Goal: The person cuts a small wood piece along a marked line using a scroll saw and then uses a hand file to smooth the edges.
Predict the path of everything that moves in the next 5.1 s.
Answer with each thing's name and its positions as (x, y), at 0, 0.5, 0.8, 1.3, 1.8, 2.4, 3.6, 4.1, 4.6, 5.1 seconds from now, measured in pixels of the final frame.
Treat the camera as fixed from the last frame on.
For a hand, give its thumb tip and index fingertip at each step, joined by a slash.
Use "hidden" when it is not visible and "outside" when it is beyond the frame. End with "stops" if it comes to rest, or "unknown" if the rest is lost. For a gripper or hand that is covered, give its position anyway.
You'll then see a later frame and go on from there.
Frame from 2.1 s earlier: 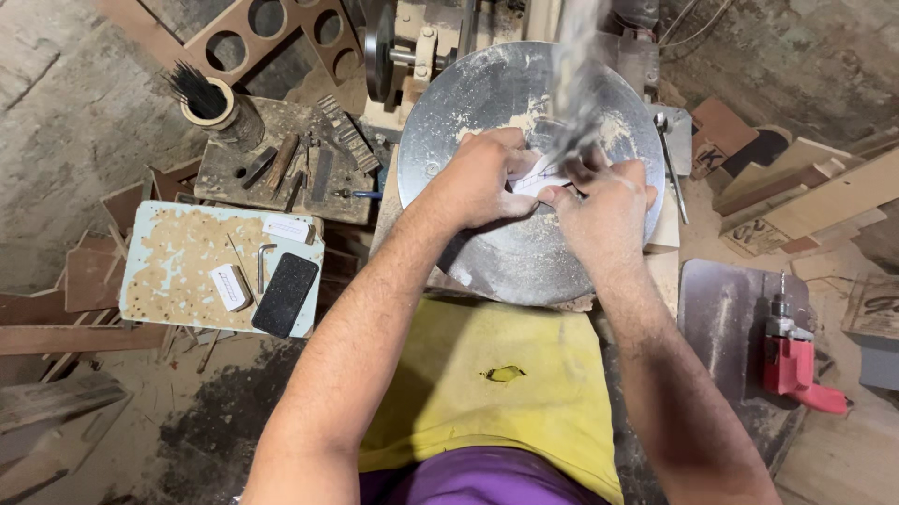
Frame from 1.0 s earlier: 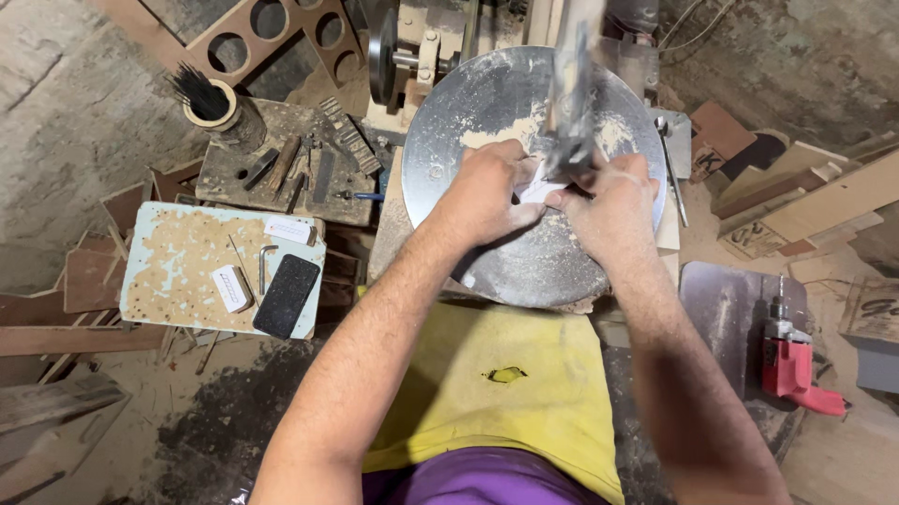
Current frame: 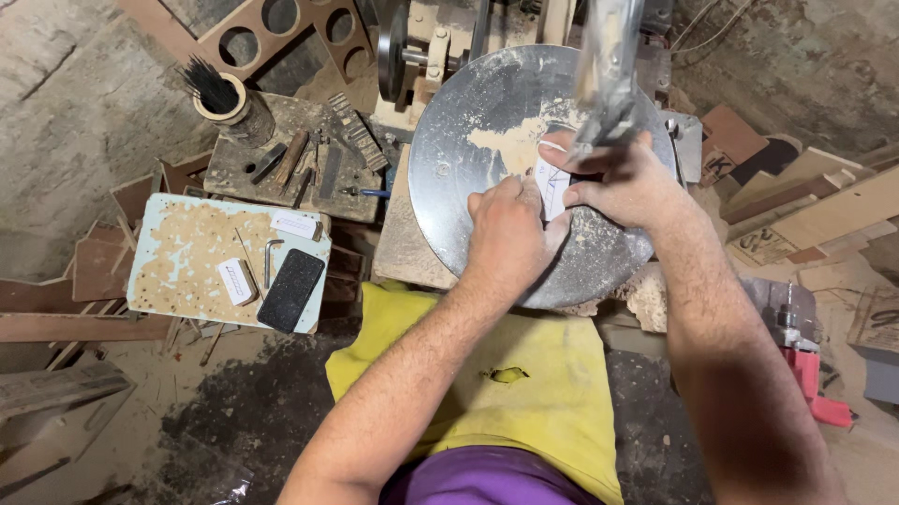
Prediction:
left hand: (566, 222)/(536, 203) (561, 220)/(534, 195) (552, 219)/(533, 201) (537, 214)/(538, 186) (543, 212)/(543, 179) (539, 209)/(539, 178) (563, 226)/(534, 204) (561, 229)/(531, 208) (550, 227)/(529, 208) (527, 218)/(525, 193)
right hand: (568, 204)/(546, 152) (561, 208)/(555, 156) (563, 202)/(562, 163) (553, 206)/(572, 179) (551, 202)/(576, 183) (550, 198)/(572, 175) (554, 206)/(554, 151) (568, 207)/(600, 151) (554, 211)/(549, 160) (543, 209)/(563, 179)

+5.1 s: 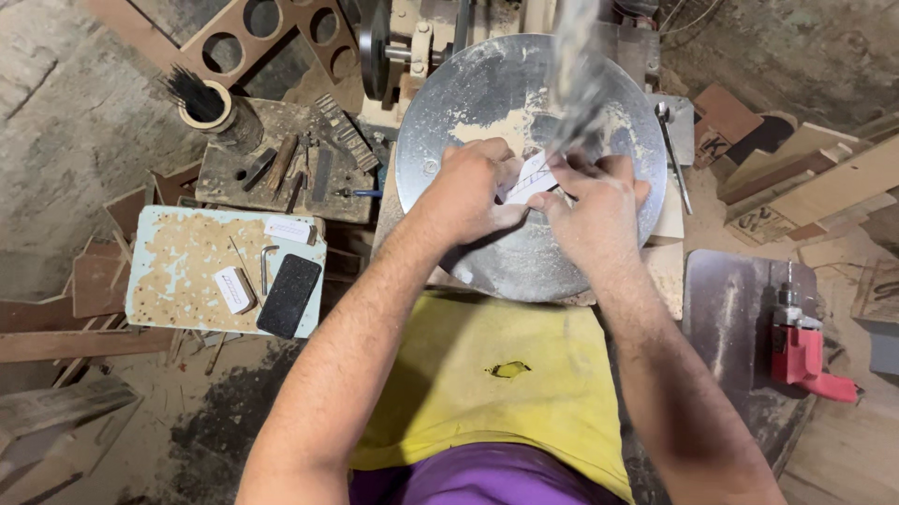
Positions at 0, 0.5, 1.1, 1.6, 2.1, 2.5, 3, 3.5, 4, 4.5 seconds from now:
left hand: (517, 214)/(515, 188) (518, 214)/(522, 180) (521, 209)/(512, 175) (522, 224)/(507, 200) (545, 224)/(521, 201) (547, 225)/(519, 190) (544, 227)/(517, 200) (521, 223)/(511, 192) (514, 214)/(515, 168) (520, 209)/(522, 167)
right hand: (534, 204)/(553, 172) (533, 204)/(557, 181) (532, 201)/(556, 175) (538, 208)/(556, 178) (548, 194)/(538, 148) (549, 188)/(530, 148) (545, 194)/(535, 161) (539, 204)/(546, 175) (538, 198)/(550, 174) (552, 196)/(555, 178)

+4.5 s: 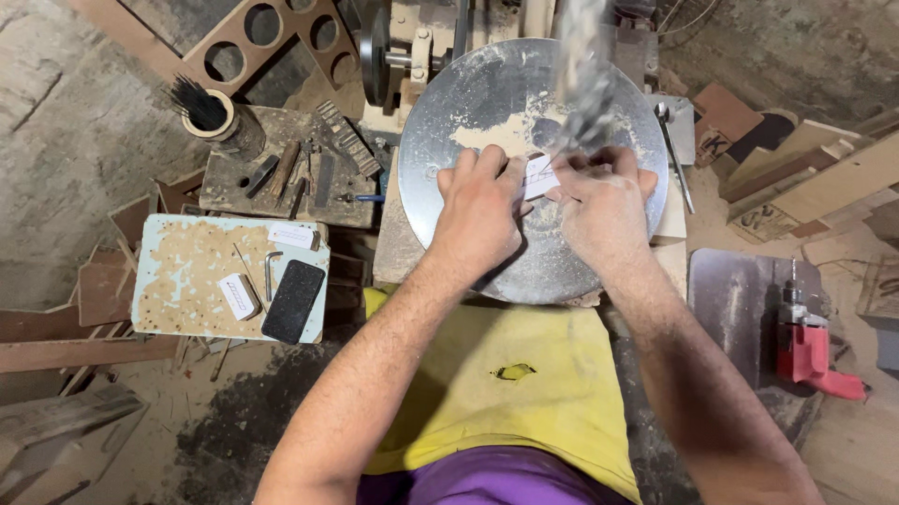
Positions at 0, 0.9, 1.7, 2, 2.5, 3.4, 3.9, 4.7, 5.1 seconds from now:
left hand: (524, 209)/(525, 168) (532, 212)/(523, 172) (533, 209)/(524, 178) (542, 212)/(523, 187) (535, 210)/(519, 188) (549, 217)/(519, 200) (556, 215)/(524, 213) (545, 219)/(516, 210) (522, 219)/(509, 192)
right hand: (555, 196)/(558, 178) (556, 192)/(559, 175) (558, 187)/(562, 171) (555, 195)/(557, 174) (557, 195)/(564, 174) (561, 190)/(547, 160) (574, 185)/(541, 158) (580, 186)/(541, 169) (571, 201)/(546, 181)

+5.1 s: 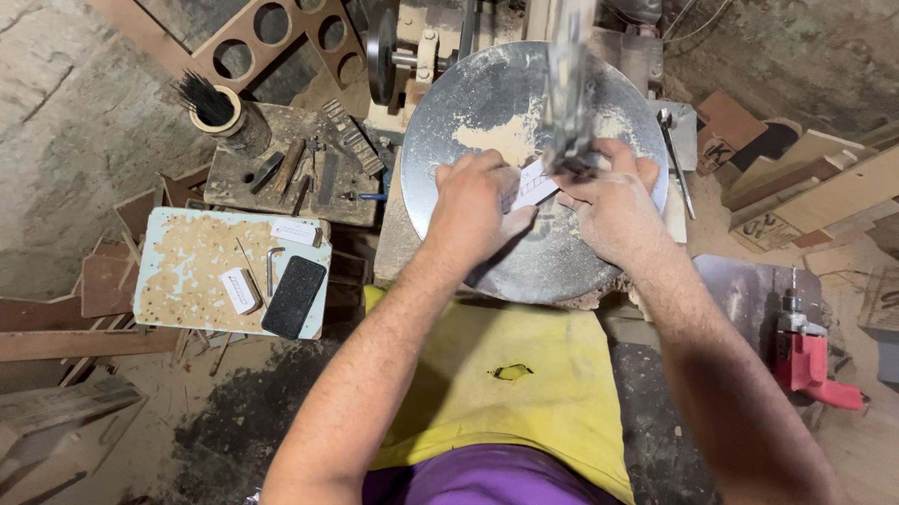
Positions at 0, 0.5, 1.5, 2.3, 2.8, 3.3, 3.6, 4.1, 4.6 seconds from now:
small wood piece with white paper pattern: (532, 185) (529, 181) (538, 178) (532, 173) (512, 177) (534, 252) (504, 229) (516, 198) (507, 202)
long metal socket wrench: (677, 164) (677, 164) (677, 164) (677, 164) (677, 164) (677, 164) (677, 164) (654, 158) (802, 98)
left hand: (528, 219)/(515, 192) (522, 212)/(519, 178) (529, 206)/(526, 176) (530, 198)/(518, 166) (496, 204)/(506, 190) (519, 275)/(534, 248) (488, 256)/(500, 217) (507, 225)/(512, 194) (501, 224)/(509, 197)
right hand: (575, 203)/(551, 183) (564, 203)/(550, 177) (701, 167)/(712, 143) (669, 216)/(673, 198) (713, 215)/(717, 206) (554, 268)/(557, 254) (707, 201)/(707, 191) (654, 183)/(665, 191) (784, 147)/(764, 158)

